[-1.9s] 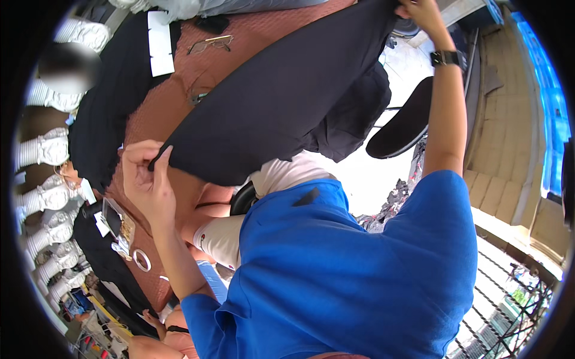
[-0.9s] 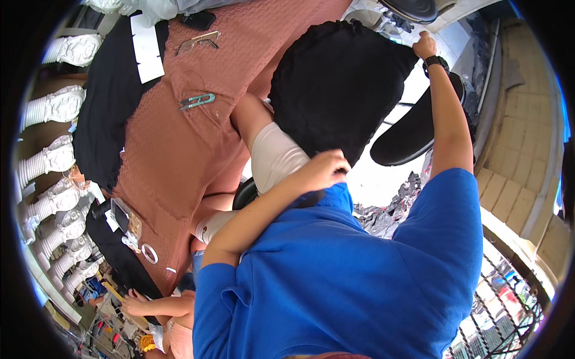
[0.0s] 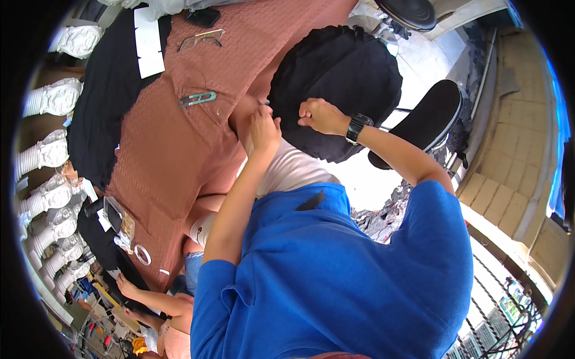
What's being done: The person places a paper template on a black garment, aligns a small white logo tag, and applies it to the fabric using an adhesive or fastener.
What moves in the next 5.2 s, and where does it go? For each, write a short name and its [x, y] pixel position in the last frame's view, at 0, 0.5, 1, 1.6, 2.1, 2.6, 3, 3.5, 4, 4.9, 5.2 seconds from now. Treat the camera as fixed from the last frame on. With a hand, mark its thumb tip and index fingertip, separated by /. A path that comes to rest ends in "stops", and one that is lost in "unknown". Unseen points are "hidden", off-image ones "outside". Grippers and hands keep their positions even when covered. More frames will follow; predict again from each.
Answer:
black garment: [337, 88] [327, 89] [322, 89] stops
black garment: [106, 101] [106, 101] [106, 101] [102, 108] [89, 121] [103, 229] [108, 251] [175, 183] [187, 173] [132, 231] [147, 258]
left hand: [277, 118]/[271, 109] [313, 144]/[318, 122] [163, 155]/[158, 152] [84, 152]/[83, 153] [67, 186]/[66, 181] [46, 230]/[43, 212] [77, 287]/[58, 255] [166, 225]/[158, 217] [153, 151]/[149, 155] [92, 244]/[88, 233] [125, 310]/[117, 306]
right hand: [302, 116]/[306, 112] [339, 41]/[340, 25] [303, 27]/[312, 19] [126, 137]/[111, 132] [84, 52]/[75, 50] [75, 172]/[66, 151] [127, 221]/[126, 218] [195, 144]/[178, 149] [205, 145]/[192, 145] [145, 225]/[146, 204] [196, 216]/[187, 199]

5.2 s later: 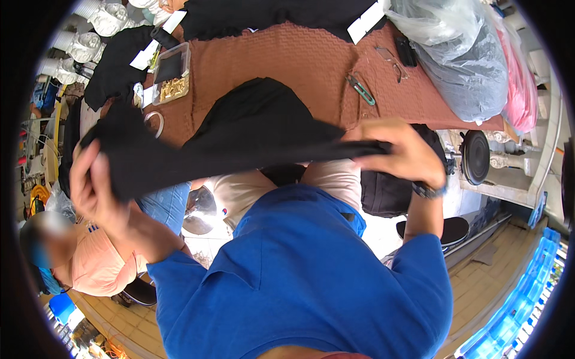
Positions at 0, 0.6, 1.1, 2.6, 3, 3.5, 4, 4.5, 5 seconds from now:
black garment: [243, 139] [280, 104] [270, 96] [269, 112] [278, 108] [272, 99] stops
white notched paper template: [367, 22] [367, 22] [367, 22] [367, 22] [367, 22] [367, 22] [372, 12] [291, 64] [291, 71]
left hand: [102, 152]/[97, 136] [191, 43]/[188, 22] [195, 131]/[188, 128] [221, 71]/[214, 67] [219, 57]/[214, 58] [234, 60]/[221, 49] [313, 86]/[311, 60] [291, 70]/[270, 49] [287, 79]/[285, 65]
right hand: [354, 167]/[359, 150] [348, 14]/[359, 7] [354, 111]/[361, 120] [301, 63]/[302, 52] [322, 43]/[326, 41] [306, 53]/[310, 43] [343, 34]/[366, 21] [296, 112]/[297, 97] [315, 49]/[316, 40]

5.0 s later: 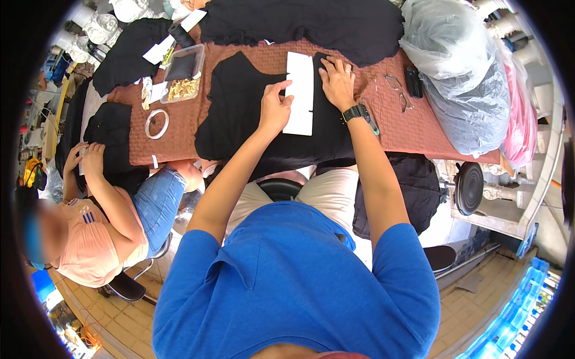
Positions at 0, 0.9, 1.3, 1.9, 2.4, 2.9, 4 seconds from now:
white notched paper template: [299, 93] [309, 93] [310, 89] [309, 90] [311, 89] [312, 90] [308, 93]
left hand: [292, 97]/[291, 83] [301, 99]/[300, 82] [304, 94]/[299, 78] [289, 99]/[282, 80] [306, 127]/[301, 101] [305, 124]/[302, 104] [300, 83]/[295, 66]

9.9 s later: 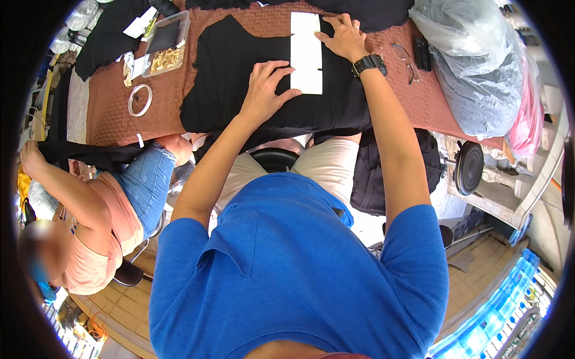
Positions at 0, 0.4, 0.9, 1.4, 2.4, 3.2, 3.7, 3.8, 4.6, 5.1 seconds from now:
small gold logo tag: hidden hidden hidden hidden hidden hidden hidden hidden [161, 55] [294, 52]
left hand: [298, 92]/[292, 71] [297, 92]/[292, 69] [295, 93]/[296, 72] [294, 91]/[295, 83] [309, 86]/[314, 68] [308, 82]/[312, 69] [313, 83]/[318, 68] [315, 81]/[319, 69] [322, 88]/[323, 71] [311, 88]/[313, 66]
right hand: [317, 35]/[326, 18] [317, 35]/[325, 18] [316, 36]/[325, 18] [316, 36]/[325, 18] [316, 35]/[323, 17] [332, 20]/[334, 9] [189, 52]/[182, 53] [176, 57]/[171, 61] [166, 52]/[161, 49] [297, 56]/[301, 42]

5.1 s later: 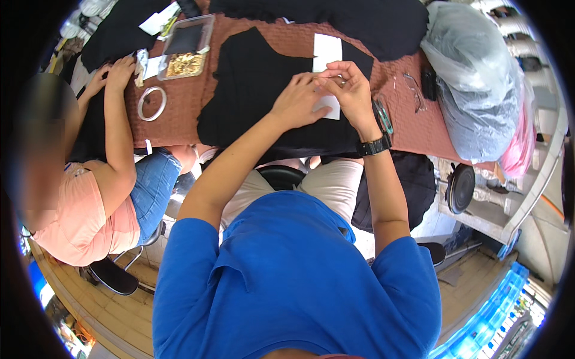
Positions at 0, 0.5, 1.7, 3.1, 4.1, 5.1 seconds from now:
small gold logo tag: [319, 75] [337, 93] [337, 94] hidden [335, 95] [335, 95]
small piece of tape: hidden hidden hidden hidden [218, 48] [335, 90]
right hand: [321, 80]/[327, 66] [344, 97]/[353, 83] [341, 93]/[349, 81] [316, 71]/[321, 59] [226, 39]/[231, 36] [340, 89]/[339, 80]

